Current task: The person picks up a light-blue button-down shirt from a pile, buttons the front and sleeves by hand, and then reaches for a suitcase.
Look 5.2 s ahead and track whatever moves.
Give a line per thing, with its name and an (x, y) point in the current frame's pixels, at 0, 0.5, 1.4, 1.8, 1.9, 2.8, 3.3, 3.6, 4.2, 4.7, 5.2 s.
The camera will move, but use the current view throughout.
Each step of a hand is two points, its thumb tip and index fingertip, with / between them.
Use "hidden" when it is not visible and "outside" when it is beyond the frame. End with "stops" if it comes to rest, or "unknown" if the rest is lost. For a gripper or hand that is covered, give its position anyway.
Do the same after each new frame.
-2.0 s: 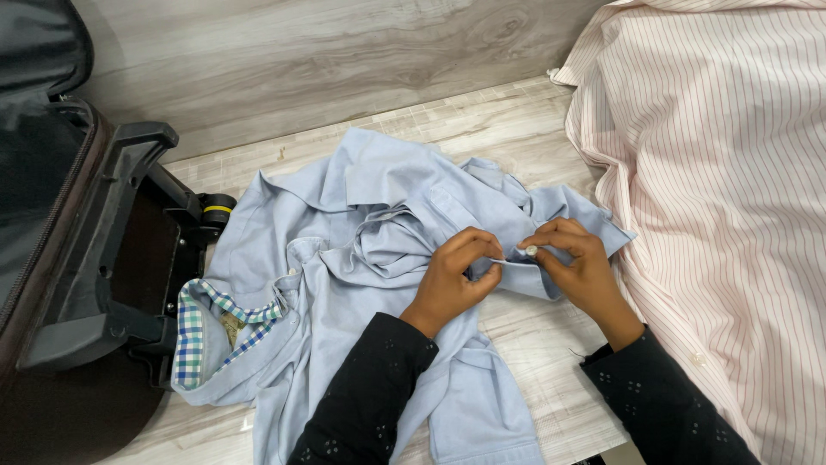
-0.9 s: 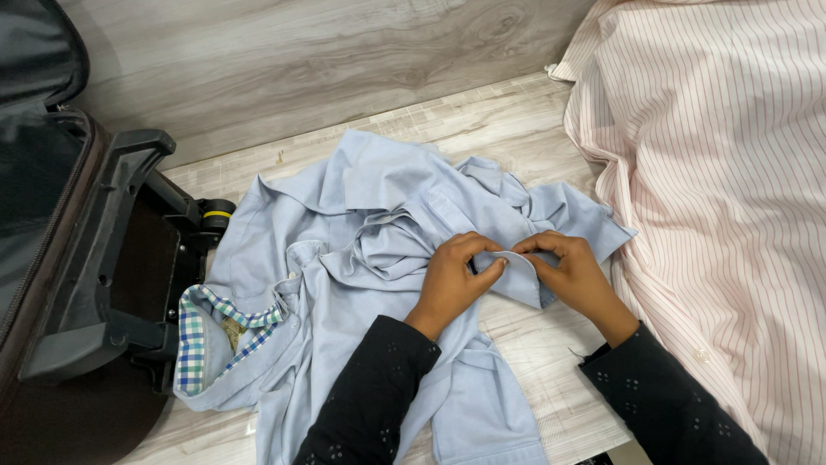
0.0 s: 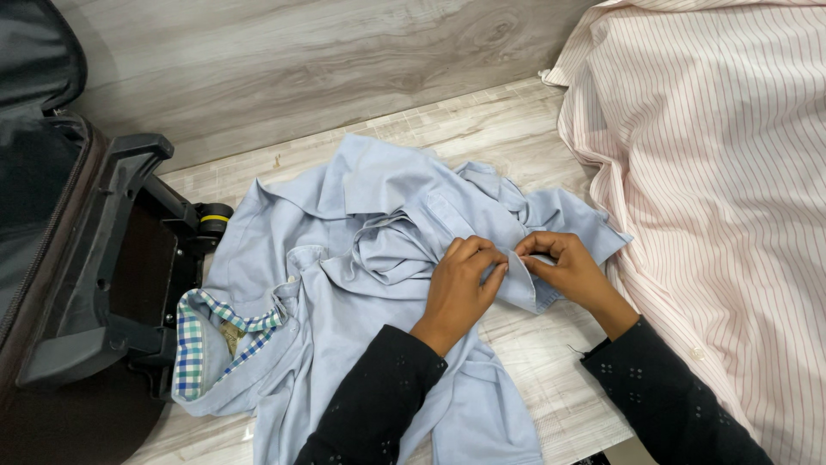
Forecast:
left hand: (505, 268)/(504, 260) (510, 272)/(518, 254) (497, 284)/(494, 270) (498, 274)/(484, 254) (495, 268)/(478, 256) (505, 263)/(506, 260) (505, 261)/(511, 260) (497, 294)/(495, 269) (486, 281)/(492, 262) (492, 278)/(487, 267) (498, 285)/(494, 270)
right hand: (517, 264)/(514, 261) (517, 267)/(511, 247) (509, 272)/(504, 266) (512, 262)/(512, 252) (507, 265)/(504, 254) (505, 259)/(503, 247) (509, 258)/(508, 249) (518, 252)/(519, 250) (506, 270)/(508, 264) (505, 278)/(506, 272) (511, 281)/(499, 270)

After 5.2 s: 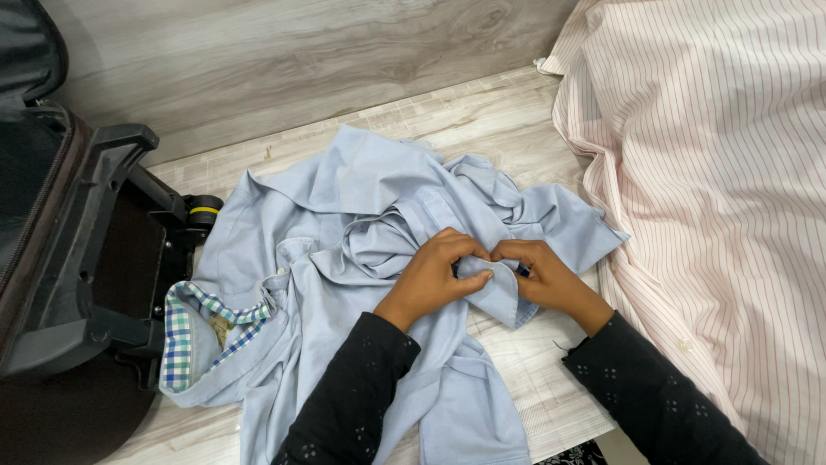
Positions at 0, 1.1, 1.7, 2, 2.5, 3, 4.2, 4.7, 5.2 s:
light-blue button-down shirt: (374, 273) (375, 270) (379, 272) (379, 275) (313, 270) (329, 272) (318, 254) stops
left hand: (490, 278)/(486, 263) (483, 277)/(480, 269) (475, 249)/(485, 255) (466, 244)/(476, 248) (339, 181)/(330, 173) (355, 295)/(387, 249) (443, 292)/(436, 242) (446, 270)/(445, 262) (458, 282)/(450, 261)
right hand: (504, 274)/(492, 263) (492, 268)/(498, 272) (488, 260)/(493, 255) (482, 261)/(493, 254) (486, 374)/(493, 350) (602, 178)/(580, 167) (461, 248)/(460, 246) (450, 261)/(452, 250) (460, 246)/(461, 246)

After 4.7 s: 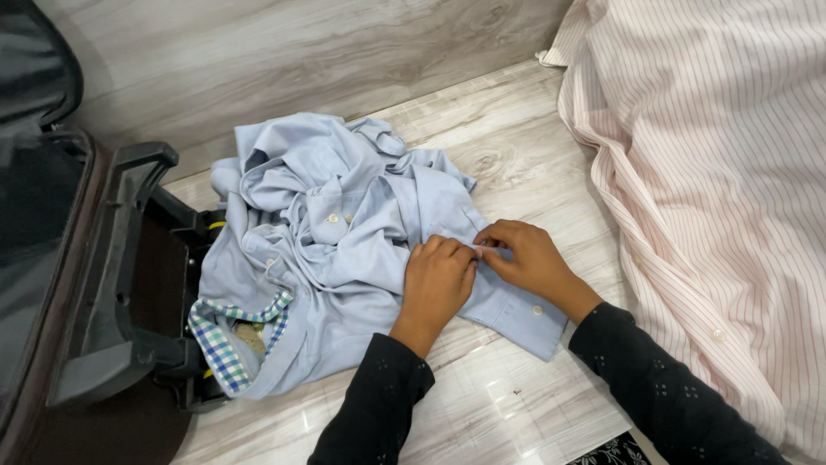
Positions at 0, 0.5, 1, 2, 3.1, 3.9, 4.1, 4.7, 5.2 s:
left hand: (474, 263)/(472, 255) (487, 273)/(478, 253) (482, 272)/(480, 261) (488, 277)/(485, 269) (488, 273)/(481, 266) (482, 265)/(480, 264) (484, 268)/(483, 266) (482, 270)/(483, 262) (422, 243)/(432, 229)
right hand: (477, 253)/(478, 242) (486, 238)/(486, 238) (499, 254)/(492, 244) (492, 263)/(494, 263) (491, 265)/(488, 263) (496, 259)/(493, 249) (498, 259)/(493, 251) (495, 266)/(492, 260) (496, 272)/(486, 262)

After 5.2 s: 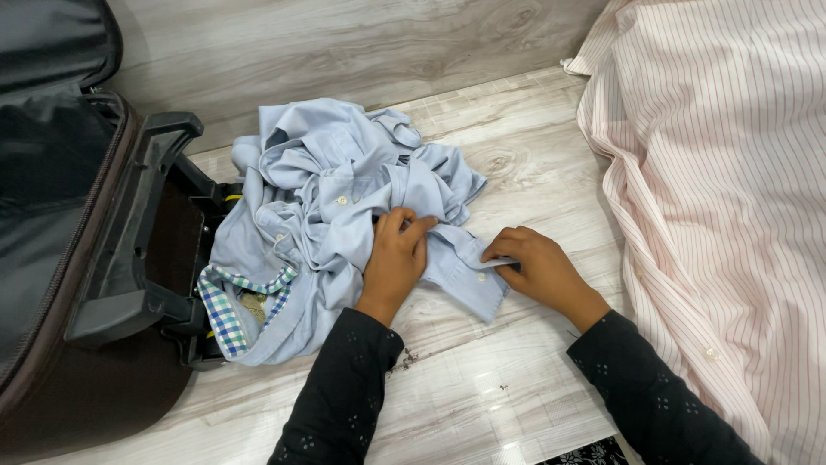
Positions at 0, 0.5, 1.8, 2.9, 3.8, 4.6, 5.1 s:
light-blue button-down shirt: (346, 232) (346, 233) (346, 231) (346, 231) (349, 233) (360, 241) (415, 307)
left hand: (424, 235)/(435, 222) (450, 257)/(450, 249) (479, 293)/(471, 280) (478, 281)/(475, 251) (478, 290)/(475, 267) (522, 358)/(519, 300) outside
right hand: (496, 271)/(486, 260) (493, 253)/(494, 247) (495, 275)/(489, 268) (494, 283)/(484, 266) (488, 284)/(478, 280) (552, 237)/(531, 229) (460, 314)/(449, 242)

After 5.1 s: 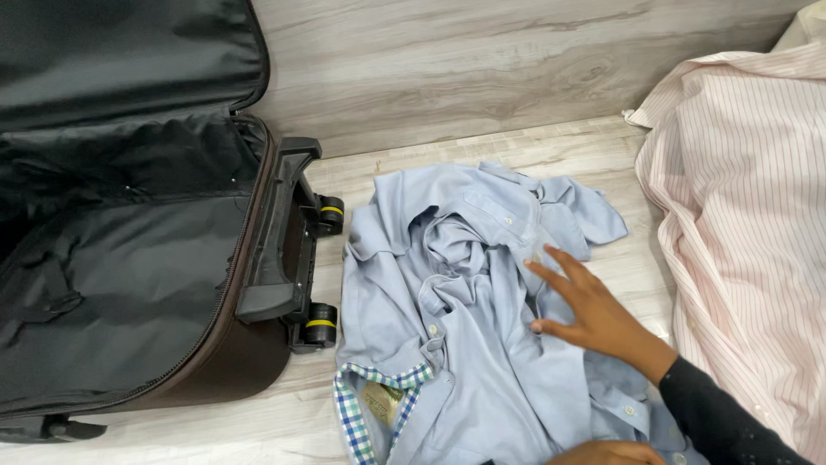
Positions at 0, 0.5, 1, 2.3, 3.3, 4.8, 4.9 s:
light-blue button-down shirt: (484, 316) (494, 284) (494, 284) (494, 284) (494, 284) (500, 279) (502, 281)
dark brown wheeled suitcase: (142, 245) (126, 247) (102, 255) (126, 242) (112, 259) stops
left hand: outside (372, 272)/(371, 253) (340, 275)/(332, 260) (128, 141)/(97, 128) (282, 138)/(275, 83) (483, 375)/(461, 329) (505, 441)/(489, 358)
right hand: (533, 329)/(529, 266) (509, 341)/(491, 297) (544, 334)/(522, 293) (561, 336)/(505, 303) (548, 334)/(500, 298) (594, 291)/(561, 256) (606, 321)/(584, 276)

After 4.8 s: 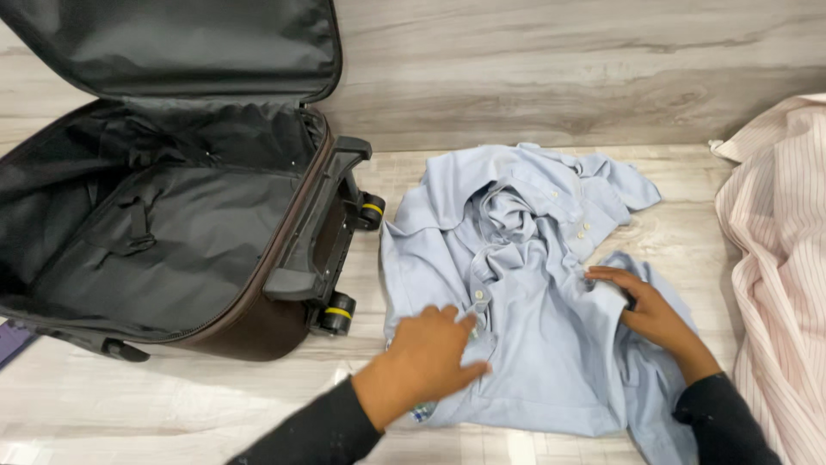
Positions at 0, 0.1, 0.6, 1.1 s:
light-blue button-down shirt: (519, 287) (520, 289) (523, 261) (502, 297)
left hand: (480, 374)/(468, 327) (491, 441)/(491, 360) (416, 341)/(425, 341) (396, 395)/(396, 384)
right hand: (615, 315)/(586, 273) (622, 347)/(607, 298) (615, 298)/(626, 233) (577, 307)/(560, 278)

